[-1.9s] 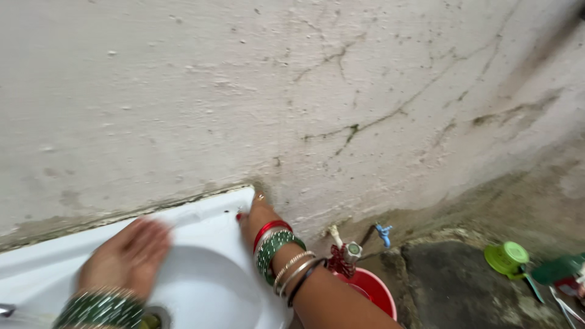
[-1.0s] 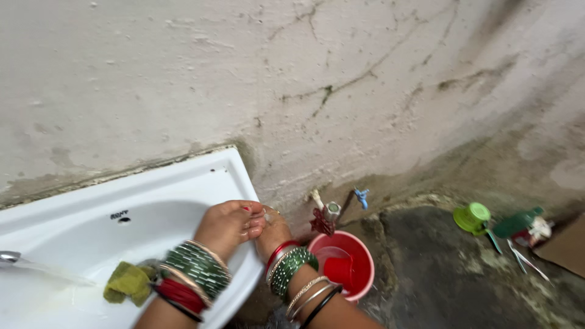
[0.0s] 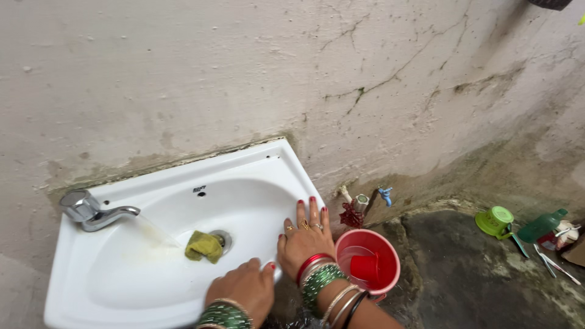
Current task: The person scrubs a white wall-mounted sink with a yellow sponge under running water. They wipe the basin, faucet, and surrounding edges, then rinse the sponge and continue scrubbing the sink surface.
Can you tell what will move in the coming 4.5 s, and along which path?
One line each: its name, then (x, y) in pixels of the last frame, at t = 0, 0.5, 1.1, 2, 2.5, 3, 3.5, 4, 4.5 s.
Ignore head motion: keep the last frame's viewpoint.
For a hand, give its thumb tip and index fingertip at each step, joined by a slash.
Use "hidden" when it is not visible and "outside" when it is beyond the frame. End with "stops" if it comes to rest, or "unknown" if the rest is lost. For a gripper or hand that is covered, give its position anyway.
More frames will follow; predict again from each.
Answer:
left hand: (264, 267)/(254, 280) (136, 237)/(152, 235) (144, 217)/(145, 215) (119, 296)/(47, 327) (128, 284)/(136, 301) (101, 290)/(41, 296) (125, 225)/(135, 217) (135, 226)/(134, 219) (37, 166)/(63, 168)
right hand: (282, 236)/(292, 222) (260, 245)/(273, 245) (258, 241)/(271, 245) (218, 283)/(238, 277) (207, 278)/(243, 290) (208, 279)/(236, 285) (209, 275)/(226, 267) (211, 274)/(228, 264) (214, 274)/(230, 259)

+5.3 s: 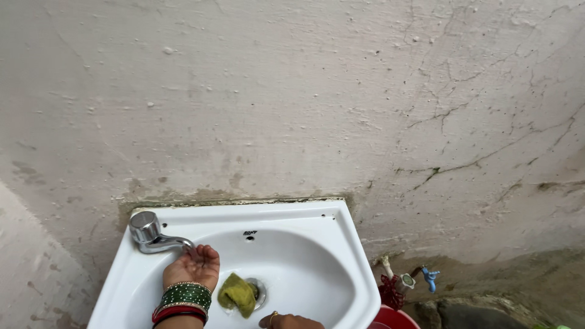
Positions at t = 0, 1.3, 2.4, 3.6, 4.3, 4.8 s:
left hand: (186, 253)/(192, 246) (172, 265)/(142, 229) (192, 252)/(204, 249) (184, 260)/(191, 253) (196, 241)/(203, 237) (263, 208)/(271, 206)
right hand: (267, 327)/(265, 324) (236, 254)/(200, 226) (309, 281)/(302, 222) (308, 284)/(300, 222) (306, 278)/(302, 218) (312, 250)/(311, 219)

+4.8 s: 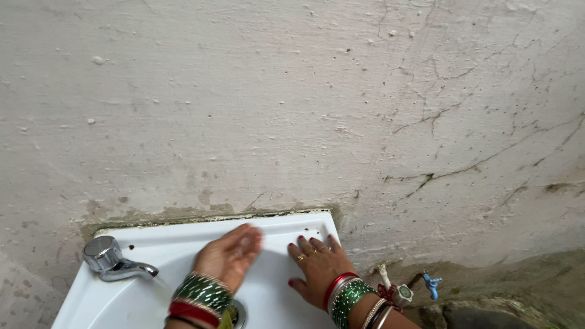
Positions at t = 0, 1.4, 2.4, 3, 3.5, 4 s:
left hand: (236, 235)/(245, 232) (162, 276)/(167, 268) outside outside outside outside
right hand: (290, 283)/(291, 244) (325, 297)/(322, 248) outside outside outside outside

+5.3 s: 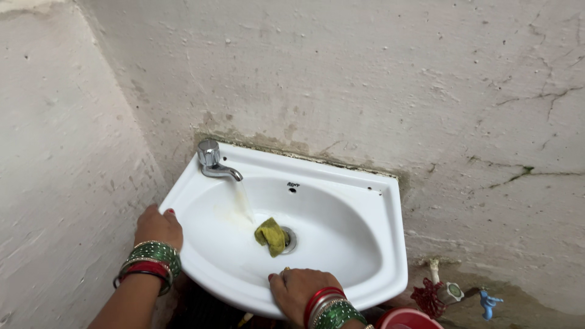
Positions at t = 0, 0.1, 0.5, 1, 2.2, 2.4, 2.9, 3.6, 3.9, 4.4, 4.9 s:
left hand: (171, 211)/(151, 211) (182, 215)/(152, 197) (196, 235)/(190, 195) (193, 229)/(187, 183) (240, 191)/(242, 186) (259, 181)/(263, 177) (217, 184)/(226, 186) (252, 188)/(256, 186) (306, 210)/(315, 214) (235, 188)/(241, 186) (296, 166)/(306, 167)
right hand: (273, 276)/(289, 298) (273, 275)/(288, 294) (272, 281)/(281, 285) (267, 275)/(279, 289) (277, 272)/(294, 270) (280, 277)/(297, 273) (284, 275)/(298, 270) (291, 262)/(297, 260) (319, 248)/(334, 234) (337, 264)/(343, 252) (342, 267)/(351, 246)

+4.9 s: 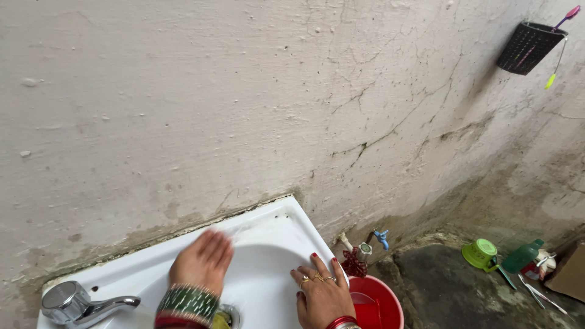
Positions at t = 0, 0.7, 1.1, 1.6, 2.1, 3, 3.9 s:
yellow-green sponge: (220, 321) (220, 321) (220, 321) (220, 321) (220, 321) (212, 319) (196, 307)
left hand: (201, 239)/(212, 233) (264, 275)/(271, 281) outside outside outside outside/(208, 308) (192, 307)/(189, 304)
right hand: (303, 296)/(296, 273) (299, 298)/(292, 272) (285, 318)/(296, 314) (286, 319)/(298, 321) (297, 310)/(306, 321) (286, 304)/(296, 310) (288, 302)/(295, 315)

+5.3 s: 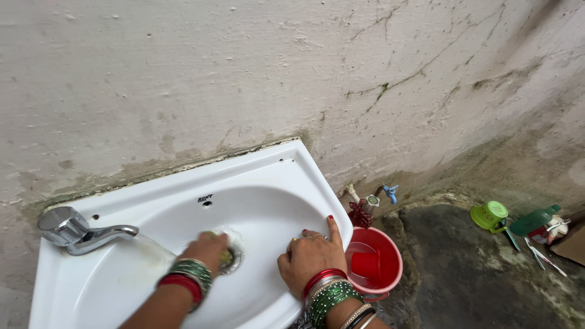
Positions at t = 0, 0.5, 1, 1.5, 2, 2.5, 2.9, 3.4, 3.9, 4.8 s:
yellow-green sponge: (219, 250) (226, 228) (184, 252) (200, 273) (137, 203) (143, 200) (148, 198) (155, 195) (61, 259) (127, 301)
left hand: (225, 273)/(226, 244) (221, 254)/(235, 229) (179, 280)/(198, 261) (198, 266)/(205, 255) (134, 175)/(150, 162) (146, 165)/(161, 182) (131, 144)/(144, 184) (162, 194)/(170, 171) (75, 248)/(75, 238) (98, 280)/(106, 263)
right hand: (288, 252)/(295, 263) (287, 253)/(294, 259) (288, 256)/(296, 265) (241, 252)/(254, 248) (146, 145)/(112, 187) (164, 120)/(167, 172) (148, 120)/(161, 172) (174, 195)/(171, 173) (169, 215)/(175, 216) (145, 224)/(131, 239)

